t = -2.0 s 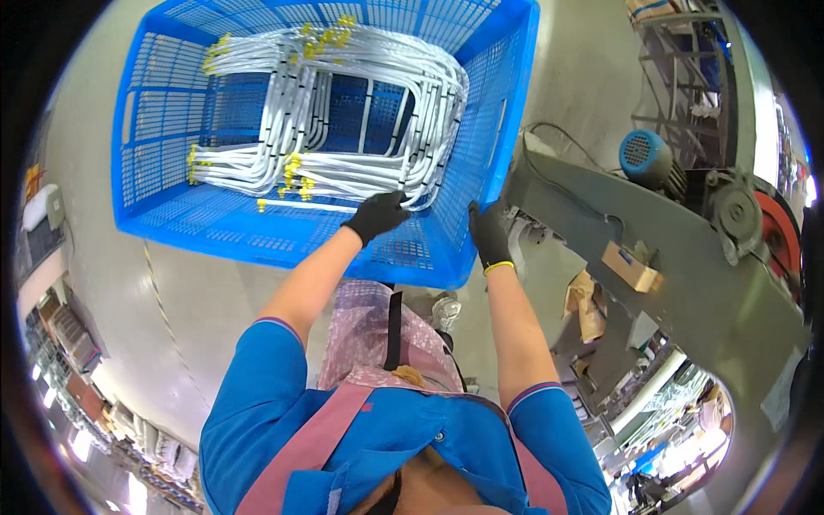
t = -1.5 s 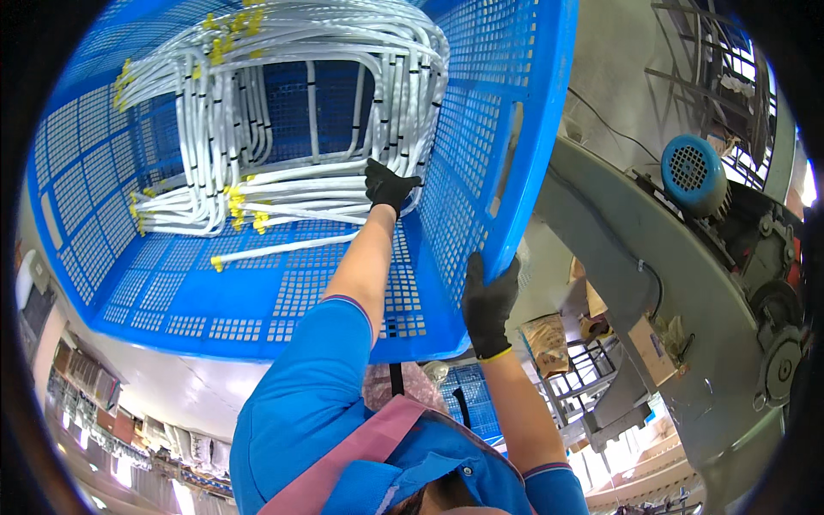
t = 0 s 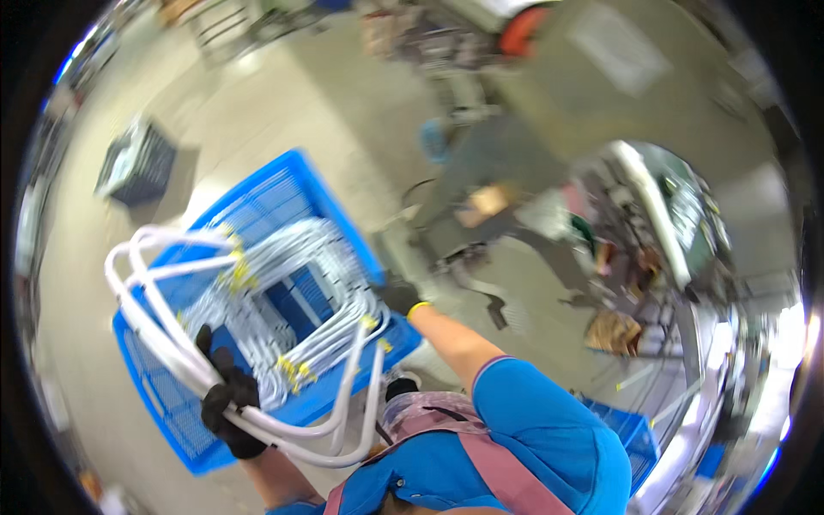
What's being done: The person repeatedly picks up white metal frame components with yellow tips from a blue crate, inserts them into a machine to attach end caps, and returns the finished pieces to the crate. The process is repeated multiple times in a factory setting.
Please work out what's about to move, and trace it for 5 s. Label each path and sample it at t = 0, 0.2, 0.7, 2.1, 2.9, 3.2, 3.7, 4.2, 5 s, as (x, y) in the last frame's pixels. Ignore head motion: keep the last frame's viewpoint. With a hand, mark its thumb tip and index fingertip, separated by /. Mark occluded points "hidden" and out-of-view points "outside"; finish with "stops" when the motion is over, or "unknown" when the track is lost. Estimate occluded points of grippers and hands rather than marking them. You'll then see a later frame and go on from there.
bunch of white U-shaped tubes with yellow tips: (219, 389) (308, 445) (635, 475) outside outside outside outside outside outside
left hand: (223, 390)/(205, 328) (328, 454)/(267, 368) (636, 481)/(652, 440) outside unknown
right hand: (372, 290)/(384, 271) (426, 325)/(391, 342) (635, 492)/(632, 474) outside outside outside outside outside outside

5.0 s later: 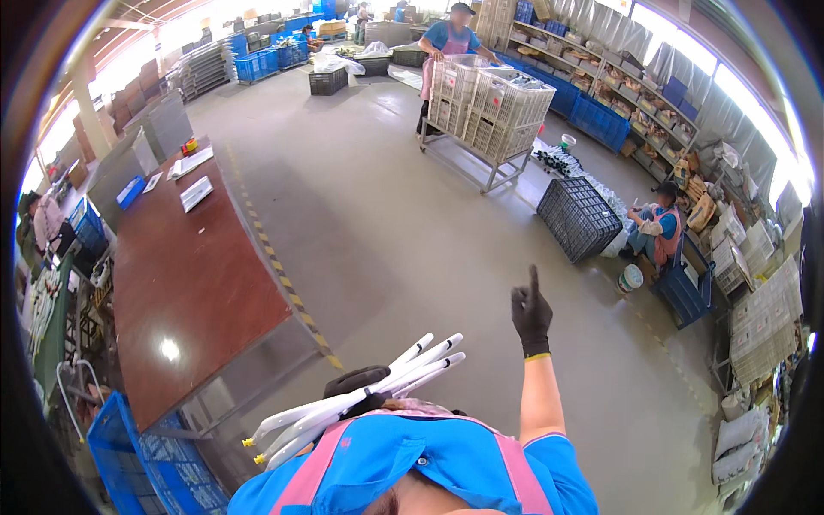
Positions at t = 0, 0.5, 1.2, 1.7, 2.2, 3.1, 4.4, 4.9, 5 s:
bunch of white U-shaped tubes with yellow tips: (360, 399) (402, 214) (442, 129) (455, 103) (479, 86) (467, 89) (492, 111) (532, 147) (544, 158)
left hand: (380, 401)/(388, 379) (425, 214)/(430, 211) (446, 128)/(449, 132) (460, 102)/(461, 108) (479, 85)/(479, 87) (479, 89)/(482, 94) (491, 97)/(500, 110) (539, 132)/(540, 147) (550, 141)/(549, 156)
right hand: (518, 294)/(540, 271) (532, 416)/(546, 413) (493, 142)/(497, 141) (545, 133)/(550, 136) (535, 91)/(549, 94) (518, 76)/(515, 74) (485, 121)/(490, 126) (507, 156)/(516, 164) (513, 167)/(522, 175)

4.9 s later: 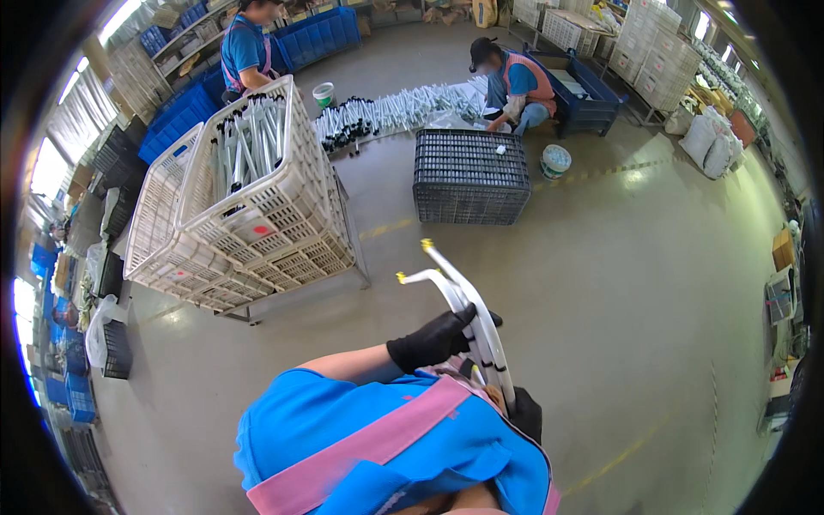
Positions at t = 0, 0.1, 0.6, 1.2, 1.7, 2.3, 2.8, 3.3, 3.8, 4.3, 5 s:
bunch of white U-shaped tubes with yellow tips: (483, 332) (515, 323) (638, 339) (681, 363) (723, 365) (743, 445) (727, 488) hidden hidden hidden hidden
left hand: (470, 304)/(494, 317) (513, 304)/(530, 320) (658, 332)/(652, 338) (693, 343)/(686, 355) (729, 340)/(724, 356) (766, 368)/(763, 372) (753, 445)/(744, 457) unknown
right hand: (490, 409)/(504, 391) (514, 405)/(526, 389) (614, 404)/(622, 402) (677, 409)/(678, 408) (715, 413)/(714, 415) (718, 460)/(717, 466) (720, 494)/(718, 497) (709, 510)/outside outside unknown

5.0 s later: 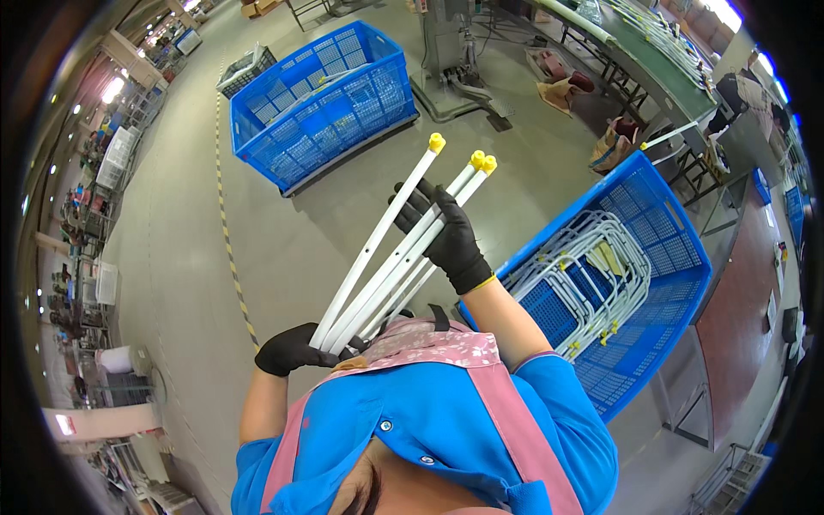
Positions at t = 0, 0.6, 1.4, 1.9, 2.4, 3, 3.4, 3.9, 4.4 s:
bunch of white U-shaped tubes with yellow tips: (386, 264) (405, 123) (469, 35) (461, 10) (466, 10) stops
left hand: (335, 366)/(354, 342) (348, 168)/(362, 165) (441, 58)/(442, 64) (447, 27)/(446, 35) (471, 31)/(470, 38) (483, 33)/(478, 38) (473, 39)/(470, 48) (473, 35)/(470, 39) (472, 31)/(469, 36)
right hand: (444, 189)/(412, 180) (454, 91)/(437, 91) (498, 11)/(501, 10) outside outside stops

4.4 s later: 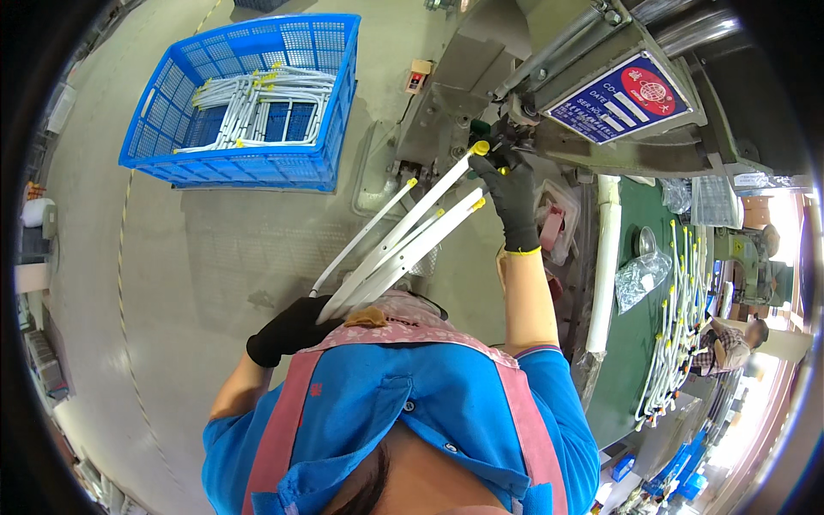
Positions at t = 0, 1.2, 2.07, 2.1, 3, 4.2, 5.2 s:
bunch of white U-shaped tubes with yellow tips: (397, 251) (395, 246) (389, 236) (389, 235) (382, 224) (386, 225) (360, 219)
left hand: (342, 324)/(348, 306) (335, 311)/(341, 302) (324, 289)/(325, 291) (324, 288)/(325, 291) (311, 284)/(312, 278) (310, 293)/(319, 280) (300, 278)/(307, 268)
right hand: (477, 161)/(479, 154) (467, 159)/(469, 151) (482, 180)/(481, 175) (482, 179)/(481, 174) (473, 148)/(483, 139) (465, 203)/(466, 192) (472, 152)/(483, 144)

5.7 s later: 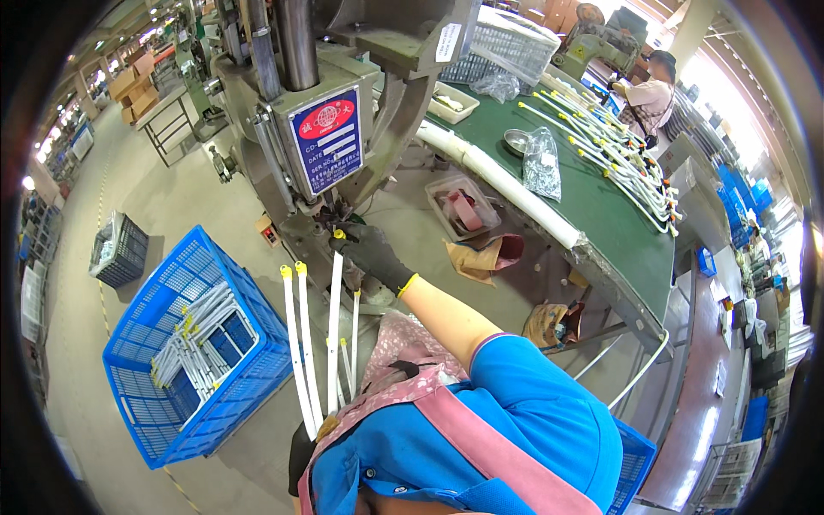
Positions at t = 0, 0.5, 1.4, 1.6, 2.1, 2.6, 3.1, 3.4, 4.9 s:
bunch of white U-shaped tubes with yellow tips: (322, 354) (322, 364) (315, 382) (300, 375) (382, 316) (391, 343) (396, 321) (382, 320) (352, 363)
left hand: (326, 429)/(324, 421) (332, 431)/(329, 420) (330, 413)/(319, 395) (307, 395)/(276, 365) (345, 361)/(320, 307) (323, 463)/(317, 420) (350, 383)/(347, 366) (391, 390)/(389, 371) (361, 436)/(356, 420)
right hand: (334, 245)/(336, 234) (339, 254)/(337, 245) (413, 346)/(409, 346) (418, 360)/(406, 365) (464, 282)/(414, 320) (435, 231)/(404, 238) (366, 370)/(358, 383) (406, 422)/(393, 415) (344, 248)/(345, 242)

